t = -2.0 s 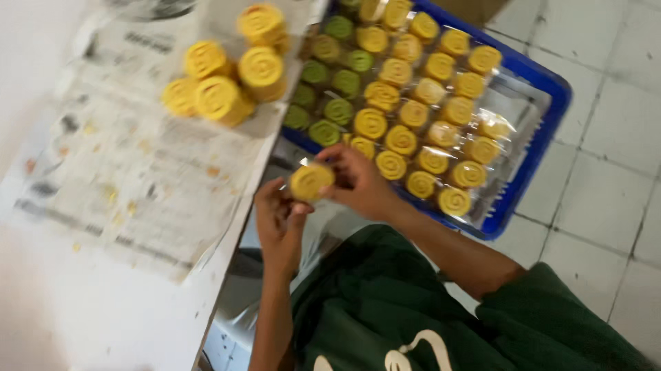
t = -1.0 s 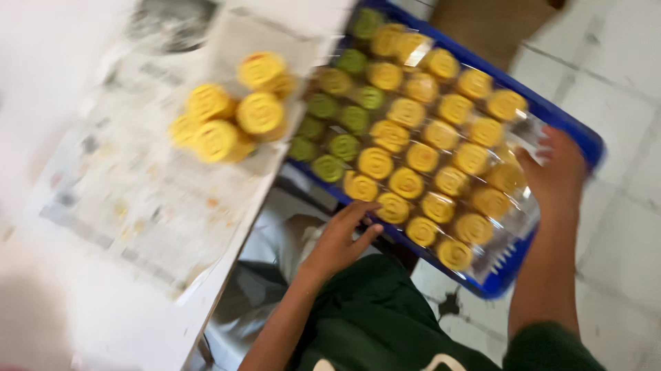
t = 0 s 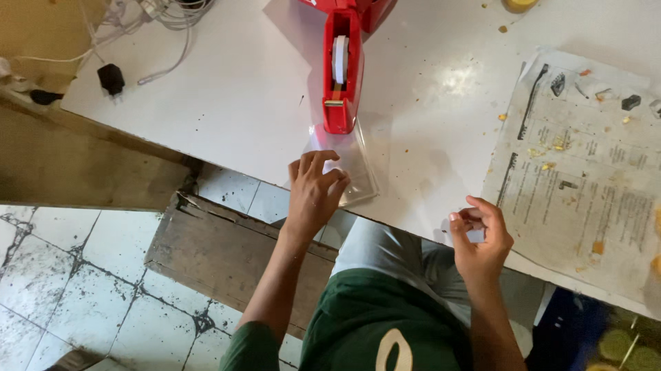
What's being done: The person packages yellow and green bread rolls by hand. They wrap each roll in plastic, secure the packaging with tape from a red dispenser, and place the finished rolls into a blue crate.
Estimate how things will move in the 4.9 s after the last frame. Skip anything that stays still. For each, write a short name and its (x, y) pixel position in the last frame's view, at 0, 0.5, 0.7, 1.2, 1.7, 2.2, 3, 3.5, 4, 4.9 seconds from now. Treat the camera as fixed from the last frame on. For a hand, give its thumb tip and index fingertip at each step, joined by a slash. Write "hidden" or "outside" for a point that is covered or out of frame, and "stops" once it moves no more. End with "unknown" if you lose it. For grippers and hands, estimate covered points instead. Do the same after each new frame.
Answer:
yellow spiral bread roll: outside outside outside outside outside (659, 213) (607, 207) (495, 204) (494, 203) (487, 204)
clear plastic wrapper: (343, 168) (345, 164) (354, 168) (513, 216) (528, 220) (517, 230) (490, 215) (490, 209) (496, 208) (486, 206)
left hand: (347, 179)/(343, 181) (354, 164)/(351, 167) (367, 176)/(365, 178) (479, 213)/(502, 206) (486, 202)/(507, 189) (474, 203)/(500, 201) (467, 217)/(467, 190) (457, 194)/(467, 177) (465, 196)/(474, 176) (479, 200)/(480, 194)
right hand: (454, 214)/(469, 199) (447, 209)/(457, 197) (461, 210)/(467, 193) (537, 215)/(582, 196) outside (642, 227)/outside (592, 220)/(622, 199) (479, 217)/(501, 187) (515, 224)/(538, 210) (492, 212)/(494, 208)

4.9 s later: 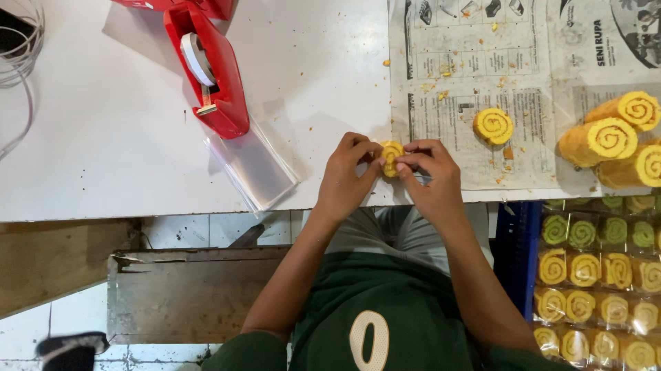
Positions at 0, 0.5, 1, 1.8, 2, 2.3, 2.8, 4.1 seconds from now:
yellow spiral bread roll: (390, 159) (391, 158) (399, 152) (393, 159) (410, 152) (400, 154) (392, 158) (430, 177)
clear plastic wrapper: (390, 161) (392, 161) (393, 161) (395, 162) (412, 155) (402, 157) (395, 163) (430, 175)
piece of clear tape: hidden hidden hidden (206, 116) (217, 118) (234, 142) (394, 153) hidden
left hand: (381, 158)/(380, 152) (386, 157)/(385, 149) (376, 159)/(374, 149) (381, 156)/(383, 153) (406, 157)/(401, 146) (397, 159)/(395, 150) (385, 163)/(385, 149) (413, 184)/(416, 161)
right hand: (398, 164)/(398, 159) (400, 162)/(400, 155) (285, 141)/(284, 136) (202, 120)/(201, 116) (219, 125)/(221, 129) (236, 146)/(232, 139) (398, 158)/(406, 121) (434, 194)/(445, 176)

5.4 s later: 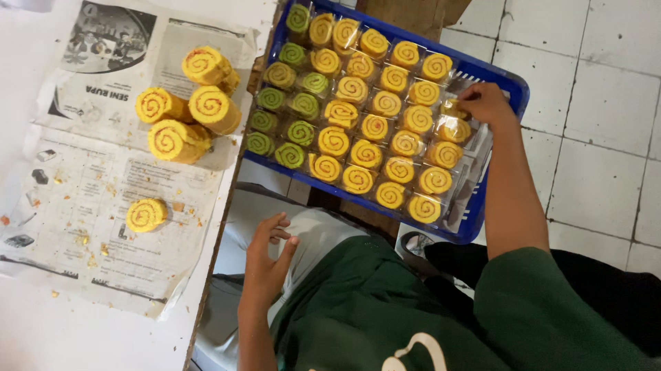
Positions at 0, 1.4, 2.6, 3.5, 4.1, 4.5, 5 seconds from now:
yellow spiral bread roll: (147, 214) (147, 214) (146, 209) (134, 300) (123, 317) (125, 316) (128, 310)
clear plastic wrapper: hidden outside (115, 331) (131, 305) (118, 328) (118, 325) (124, 321)
left hand: (295, 237)/(287, 215) outside (110, 348)/(86, 329) (125, 352)/(101, 349) (113, 338)/(88, 341) (109, 331)/(104, 330) (120, 322)/(110, 322)
right hand: (458, 105)/(458, 103) outside (142, 230)/(103, 208) (151, 279)/(138, 271) (123, 311)/(88, 315) (115, 308)/(84, 313) (117, 325)/(85, 316)

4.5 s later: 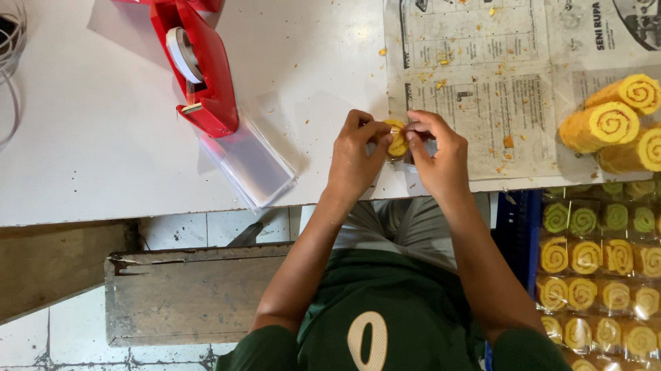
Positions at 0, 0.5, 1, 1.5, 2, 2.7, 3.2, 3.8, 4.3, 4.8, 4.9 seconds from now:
yellow spiral bread roll: (395, 139) (396, 138) (398, 135) (399, 131) (410, 132) (392, 135) (391, 136) (390, 139) (483, 213) outside outside
clear plastic wrapper: (397, 142) (396, 143) (400, 141) (404, 138) (408, 136) (394, 145) (392, 142) (390, 143) (490, 217) outside outside
piece of clear tape: hidden hidden hidden (183, 100) (212, 128) (397, 135) (392, 135) hidden hidden hidden hidden
left hand: (389, 136)/(387, 130) (388, 137)/(386, 128) (383, 145)/(382, 125) (385, 144)/(382, 146) (400, 132)/(401, 128) (380, 136)/(385, 128) (379, 137)/(385, 129) (378, 138)/(382, 119) (483, 222)/(484, 184) (560, 313)/(570, 283) (561, 308)/(567, 280)
right hand: (411, 134)/(409, 112) (393, 139)/(402, 111) (339, 127)/(334, 118) (183, 100)/(186, 100) (213, 129)/(215, 127) (400, 136)/(407, 102) (401, 134)/(403, 106) (400, 142)/(408, 136) (491, 228)/(510, 197) outside outside

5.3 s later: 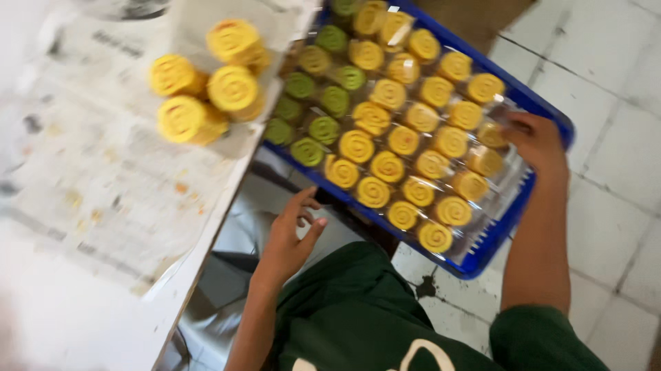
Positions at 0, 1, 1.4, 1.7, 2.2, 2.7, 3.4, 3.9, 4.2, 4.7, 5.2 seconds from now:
yellow spiral bread roll: (181, 120) (181, 120) (181, 120) (181, 120) (181, 120) (181, 116) (90, 308) (102, 319) (102, 319) (95, 328) (94, 325)
left hand: (323, 219)/(315, 188) outside outside outside (121, 300)/(87, 286) (98, 325)/(94, 313) (96, 330)/(87, 321) (93, 352)/(59, 346) (90, 348)/(57, 345) (96, 338)/(72, 338) (86, 336)/(85, 334)
right hand: (502, 132)/(504, 117) outside outside (88, 307)/(71, 269) (122, 211)/(126, 154) (181, 137)/(158, 72) (122, 322)/(46, 293) (133, 290)/(104, 254) (127, 295)/(109, 282) (111, 313)/(93, 314) (112, 306)/(93, 309)

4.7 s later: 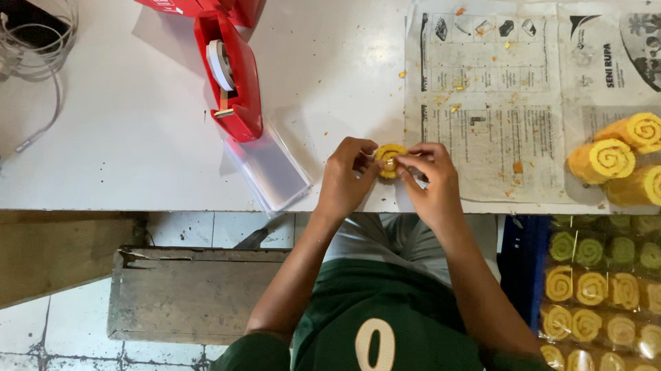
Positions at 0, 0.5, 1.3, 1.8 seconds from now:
clear plastic wrapper: (390, 165) (387, 158) (379, 158) (361, 162)
left hand: (378, 164)/(374, 148) (384, 159)/(381, 156) stops
right hand: (401, 166)/(399, 154) (403, 163)/(400, 151) (404, 159)/(398, 152) (384, 154)/(383, 143)

